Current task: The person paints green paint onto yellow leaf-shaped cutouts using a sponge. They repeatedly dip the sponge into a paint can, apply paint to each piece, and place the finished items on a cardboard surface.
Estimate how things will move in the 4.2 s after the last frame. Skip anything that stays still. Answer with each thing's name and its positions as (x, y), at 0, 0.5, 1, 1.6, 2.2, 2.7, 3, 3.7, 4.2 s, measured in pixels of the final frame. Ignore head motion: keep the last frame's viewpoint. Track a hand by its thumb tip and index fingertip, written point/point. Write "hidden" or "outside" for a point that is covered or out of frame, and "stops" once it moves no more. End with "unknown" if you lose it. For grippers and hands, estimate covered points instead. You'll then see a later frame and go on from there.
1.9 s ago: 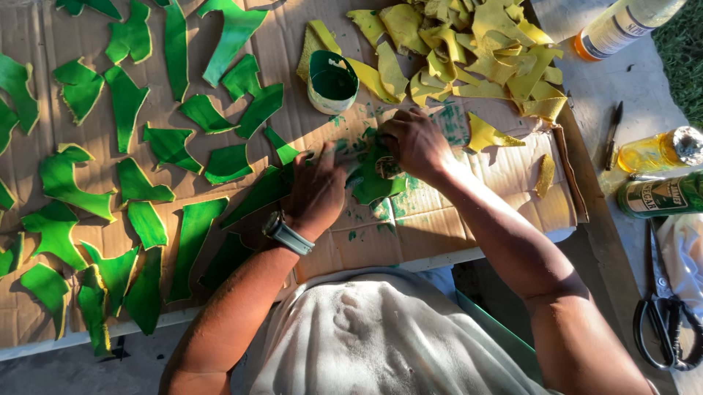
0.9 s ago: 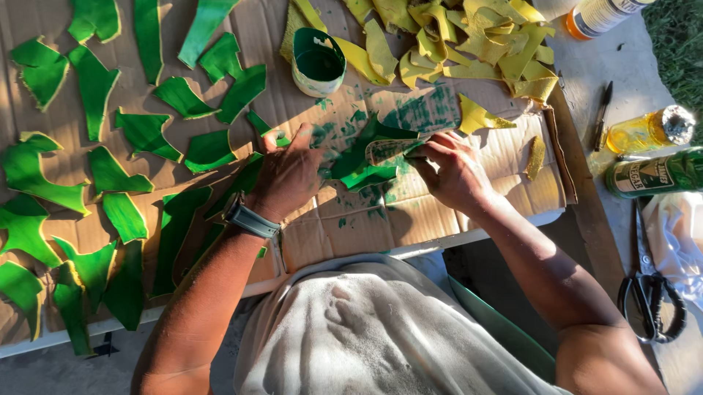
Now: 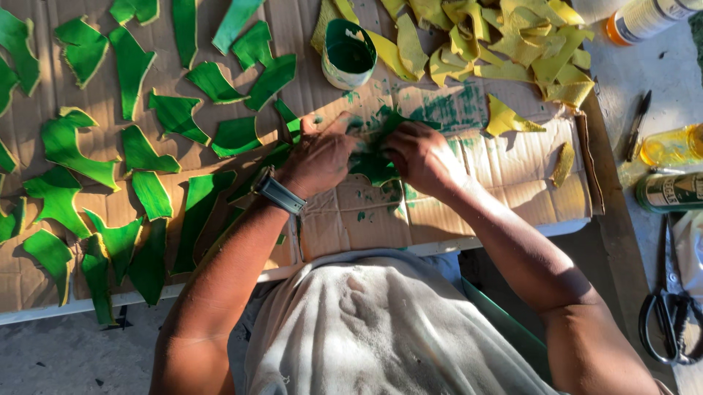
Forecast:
small paint-soaked sponge: (387, 155) (443, 145) (387, 170) (411, 98) (420, 133) (419, 107) (358, 165) (388, 169) (354, 163)
broad pronged leaf cutout: (376, 151) (389, 150) (381, 145) (382, 151) (382, 150) (379, 146) (385, 130) (377, 147) (385, 130)
left hand: (341, 157)/(346, 154) (337, 165)/(340, 159) (337, 167)/(344, 151) (339, 160)/(342, 149) (330, 164)/(347, 147) (332, 162)/(360, 146) (332, 158)/(349, 118) (330, 166)/(336, 151) (325, 154)/(329, 111)
right hand: (386, 160)/(385, 153) (426, 156)/(427, 152) (397, 168)/(396, 159) (407, 109)/(406, 105) (422, 135)/(424, 126) (421, 113)/(419, 109) (366, 172)/(361, 165) (395, 174)/(392, 166) (366, 169)/(361, 162)

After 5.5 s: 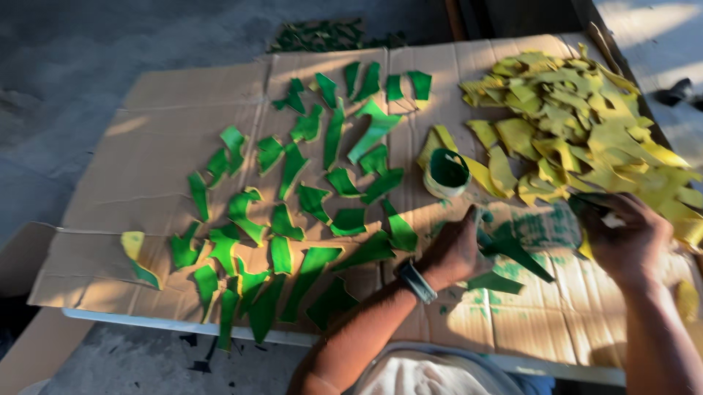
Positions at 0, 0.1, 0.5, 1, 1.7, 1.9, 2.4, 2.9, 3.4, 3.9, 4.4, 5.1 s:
small paint-soaked sponge: (584, 205) (595, 201) (548, 192) (533, 192) (471, 163) (446, 151) (440, 157) (537, 152) (489, 251) (477, 262) (484, 264) (501, 226)
broad pronged leaf cutout: (507, 255) (500, 248) (269, 115) (250, 89) (254, 120) (254, 120) (254, 120) (254, 120) (254, 120) (254, 120) hidden hidden
long curved leaf cutout: (233, 146) (233, 146) (233, 146) (233, 146) (233, 146) (233, 146) (201, 133) (453, 192) (485, 246) (492, 241) (491, 243) (495, 253)
left hand: (495, 255)/(484, 211) (481, 252)/(466, 206) (271, 123)/(237, 110) (245, 104)/(212, 95) (232, 169)/(226, 163) (220, 165)/(211, 157) (193, 159)/(185, 157) (414, 239)/(423, 225) (456, 282)/(460, 273) (442, 256)/(461, 241) (445, 259)/(465, 249) (470, 259)/(473, 252)
right hand: (585, 211)/(586, 202) (595, 208)/(596, 202) (550, 196)/(555, 190) (528, 197)/(532, 187) (470, 165)/(476, 155) (444, 156)/(447, 148) (443, 170)/(443, 163) (538, 157)/(532, 151) (492, 252)/(490, 245) (480, 274)/(476, 266) (494, 271)/(490, 263) (505, 239)/(504, 232)

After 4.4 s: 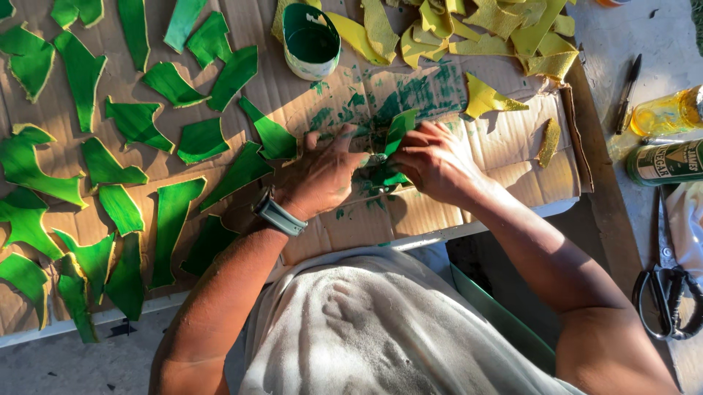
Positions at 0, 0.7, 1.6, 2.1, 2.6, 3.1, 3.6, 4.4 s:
small paint-soaked sponge: (391, 167) (404, 116) (399, 133) (419, 172) (451, 159) (398, 161) (394, 161) (387, 130)
long curved leaf cutout: (395, 140) (401, 154) (401, 159) (402, 150) (403, 150) (396, 132) (396, 136) (385, 152)
left hand: (347, 171)/(368, 153) (374, 166)/(377, 157) (375, 184)/(378, 134) (363, 173)/(387, 141) (382, 185)/(394, 146) (362, 178)/(364, 154) (352, 154)/(358, 124) (367, 169)/(362, 118)
right hand: (402, 172)/(397, 165) (410, 130)/(408, 122) (403, 143)/(405, 132) (414, 182)/(412, 177) (446, 172)/(438, 163) (403, 167)/(399, 160) (396, 164)/(393, 156) (395, 132)/(392, 125)

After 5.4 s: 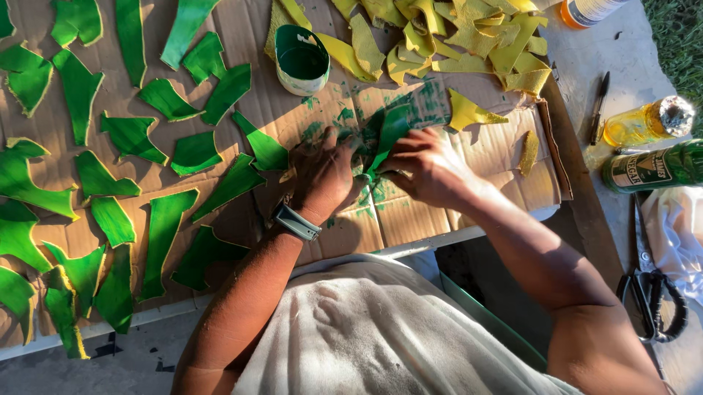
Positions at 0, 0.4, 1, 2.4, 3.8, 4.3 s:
small paint-soaked sponge: (383, 167) (422, 86) (426, 71) (456, 53) (337, 42) (322, 27)
long curved leaf cutout: (390, 134) (390, 146) (386, 144) (290, 131) outside outside
small leaf cutout: hidden hidden hidden hidden outside (213, 88)
left hand: (355, 177)/(351, 145) (349, 181)/(360, 156) (361, 188)/(358, 169) (298, 200)/(279, 160) outside (200, 167)/(186, 155)
right hand: (394, 177)/(390, 169) (415, 98)/(412, 89) (423, 68)/(421, 60) (460, 64)/(462, 58) (336, 46)/(339, 35) (327, 36)/(330, 22)

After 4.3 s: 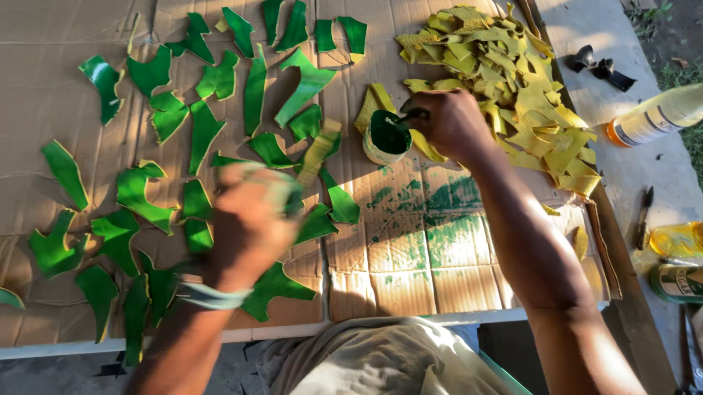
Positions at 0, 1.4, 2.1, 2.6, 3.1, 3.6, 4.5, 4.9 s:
small paint-soaked sponge: (404, 116) (455, 214) (430, 162) (445, 183) (422, 215) (421, 186) (438, 179) (471, 164)
small leaf cutout: (319, 151) (422, 191) (421, 193) (419, 193) (419, 190) (411, 196) (417, 190) (379, 198)
left hand: (290, 212)/(284, 201) (407, 232)/(410, 203) (401, 236)/(409, 217) (410, 234)/(408, 207) (411, 235)/(406, 203) (404, 236)/(403, 215) (398, 237)/(398, 232) (361, 217)/(356, 206)
right hand: (407, 124)/(411, 114) (451, 222)/(446, 216) (424, 173)/(422, 170) (441, 195)/(443, 189) (434, 224)/(431, 218) (421, 197)/(420, 190) (437, 183)/(436, 177) (472, 167)/(473, 162)

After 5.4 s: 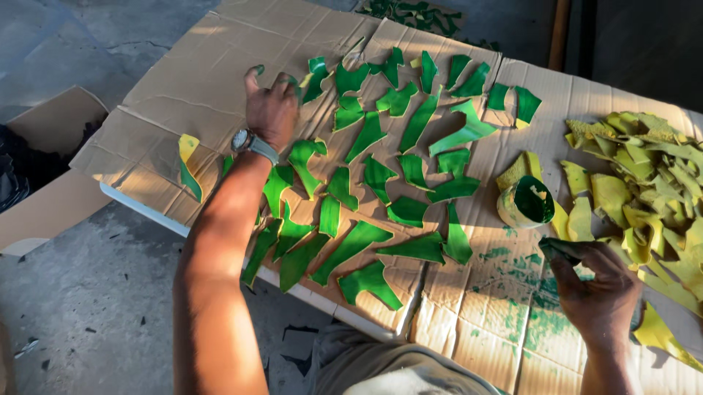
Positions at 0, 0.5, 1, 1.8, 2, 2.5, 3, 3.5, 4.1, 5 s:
small paint-soaked sponge: (554, 248) (553, 248) (601, 255) (529, 285) (534, 257) (536, 272) (574, 291) (536, 278) (555, 251) (600, 289)
small leaf cutout: (356, 148) (275, 86) (275, 86) (275, 86) (275, 86) hidden hidden hidden hidden hidden
notched wedge-shaped leaf cutout: (348, 112) (348, 112) (350, 91) (529, 267) (522, 274) (522, 267) (534, 278) (526, 278) (530, 275) (520, 281)
left hand: (288, 95)/(291, 91) (312, 113)/(310, 108) (326, 115)/(326, 100) (495, 300)/(499, 293) (502, 300)/(501, 296) (493, 297)/(505, 277) (490, 296)/(518, 262) (491, 289)/(515, 257) (494, 295)/(510, 252) (488, 278)/(507, 262)
right hand: (556, 254)/(560, 248) (553, 252)/(556, 241) (601, 262)/(599, 252) (540, 290)/(540, 282) (531, 265)/(532, 257) (537, 279)/(537, 273) (557, 289)/(558, 285) (545, 279)/(545, 272) (549, 257)/(546, 254) (601, 298)/(603, 293)

